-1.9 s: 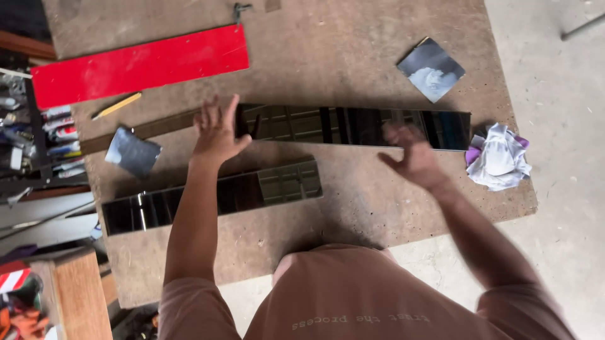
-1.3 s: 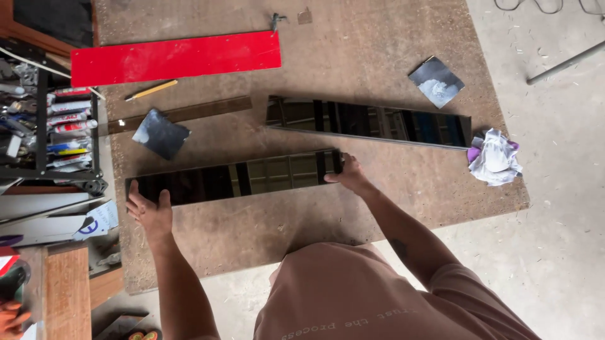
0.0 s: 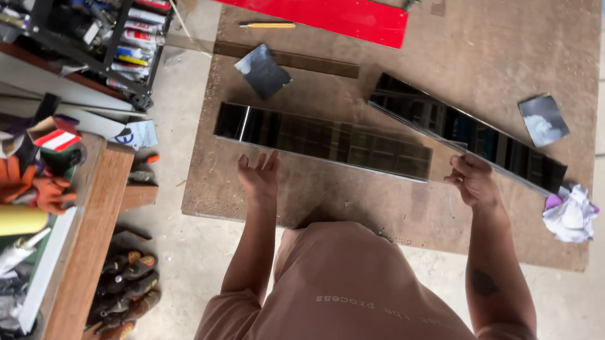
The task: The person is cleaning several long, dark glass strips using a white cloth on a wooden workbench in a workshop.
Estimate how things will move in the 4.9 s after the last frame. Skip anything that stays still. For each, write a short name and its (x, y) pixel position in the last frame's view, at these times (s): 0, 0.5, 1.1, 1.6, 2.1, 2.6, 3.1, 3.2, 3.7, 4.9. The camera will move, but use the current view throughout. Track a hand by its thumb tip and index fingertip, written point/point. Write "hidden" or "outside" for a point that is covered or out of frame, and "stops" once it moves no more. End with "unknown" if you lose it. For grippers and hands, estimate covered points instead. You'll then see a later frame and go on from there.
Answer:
long tinted glass strip: (342, 148) (349, 147) (394, 182) (416, 199) (430, 198) (418, 204) (410, 203) (417, 203) (406, 203) (405, 206)
white and purple cloth: (570, 213) (570, 213) (570, 213) (570, 213) (571, 207) (559, 208) (444, 205) (405, 202) (402, 207) (347, 199)
left hand: (244, 160)/(244, 159) (222, 166)/(247, 157) (265, 145)/(327, 140) (329, 166)/(356, 177) (343, 193)/(355, 180) (336, 181)/(346, 183) (320, 162)/(341, 184) (322, 163)/(346, 183) (309, 166)/(334, 186) (310, 167)/(337, 181)
right hand: (451, 158)/(459, 167) (452, 170)/(460, 177) (508, 214)/(509, 222) (506, 224)/(509, 229) (553, 218)/(578, 211) (558, 208)/(572, 198) (484, 210)/(470, 187) (406, 220)/(420, 191) (387, 210)/(401, 192) (321, 213)/(325, 192)

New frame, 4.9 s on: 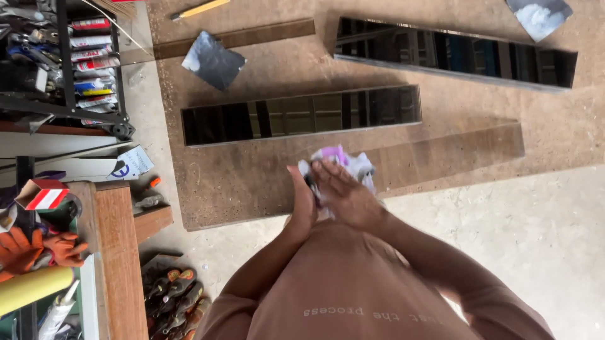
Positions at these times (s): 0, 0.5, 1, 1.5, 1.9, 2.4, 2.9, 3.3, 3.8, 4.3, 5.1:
long tinted glass strip: (402, 164) (402, 164) (410, 154) (405, 153) (391, 156) (409, 151) (409, 152) (408, 157) (409, 154) (413, 162) (418, 155)
white and purple cloth: (340, 175) (464, 153) (491, 145) (496, 143) (505, 138) (511, 133) (351, 164) (340, 163) (361, 183) (343, 176) (394, 172)
left hand: (290, 155)/(325, 160) (300, 162)/(328, 175) (295, 157)/(318, 172) (296, 147)/(315, 163) (288, 160)/(291, 158) (293, 147)/(309, 162) (290, 145)/(298, 159) (290, 145)/(326, 145) (279, 154)/(331, 157) (284, 149)/(325, 152) (313, 151)/(341, 162)
right hand: (315, 200)/(312, 177) (434, 150)/(446, 133) (468, 137)/(483, 125) (472, 144)/(485, 127) (491, 136)/(502, 120) (483, 139)/(497, 121) (322, 202)/(329, 161) (317, 189)/(310, 170) (342, 205)/(341, 182) (316, 194)/(316, 172) (380, 188)/(364, 165)

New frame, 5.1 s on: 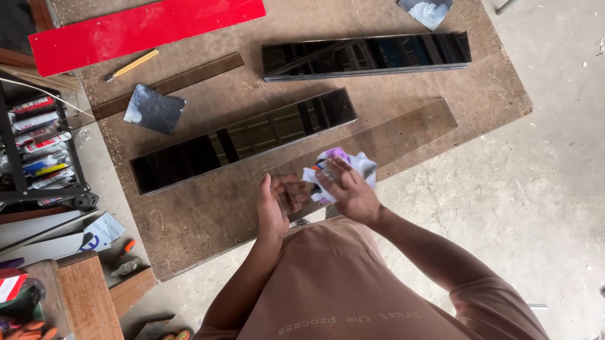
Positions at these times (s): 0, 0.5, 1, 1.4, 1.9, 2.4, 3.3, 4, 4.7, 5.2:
long tinted glass strip: (359, 154) (373, 157) (371, 153) (372, 145) (377, 144) (368, 151) (362, 154) (365, 147) (371, 148) (377, 147)
white and purple cloth: (339, 174) (366, 168) (341, 171) (335, 174) (340, 165) (365, 146) (306, 183) (360, 144) (434, 123) (445, 119)
left hand: (265, 174)/(295, 178) (252, 190)/(299, 205) (304, 209)/(318, 184) (288, 210)/(311, 190) (305, 206)/(305, 215) (294, 182)/(300, 176) (268, 174)/(289, 170) (266, 175)/(297, 172) (278, 183)/(298, 185) (279, 180)/(299, 185)
right hand: (334, 192)/(313, 175) (368, 180)/(343, 170) (350, 177)/(332, 176) (345, 180)/(327, 177) (350, 171)/(332, 167) (351, 157)/(359, 138) (290, 215)/(277, 190) (300, 215)/(293, 193) (407, 131)/(409, 119) (421, 122)/(430, 109)

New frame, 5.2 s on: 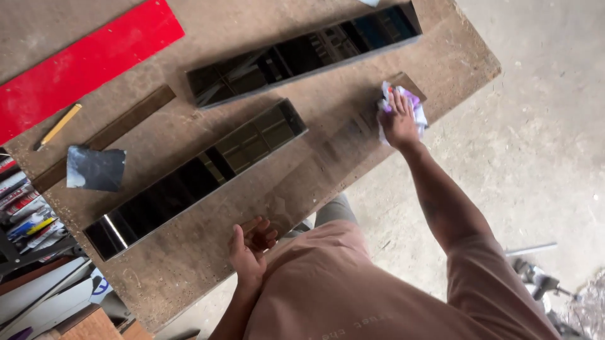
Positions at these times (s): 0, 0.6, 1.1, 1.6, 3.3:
long tinted glass strip: (333, 161) (329, 161) (328, 166) (338, 162) (318, 171)
white and purple cloth: (401, 111) (389, 112) (383, 114) (418, 101) (458, 92)
left hand: (235, 225)/(260, 220) (231, 220)/(255, 216) (226, 222)/(249, 218) (230, 221)/(254, 219) (234, 210)/(251, 204)
right hand: (377, 119)/(383, 104) (374, 113)/(374, 100) (370, 115)/(374, 93) (393, 95)/(409, 83) (456, 102)/(458, 119)

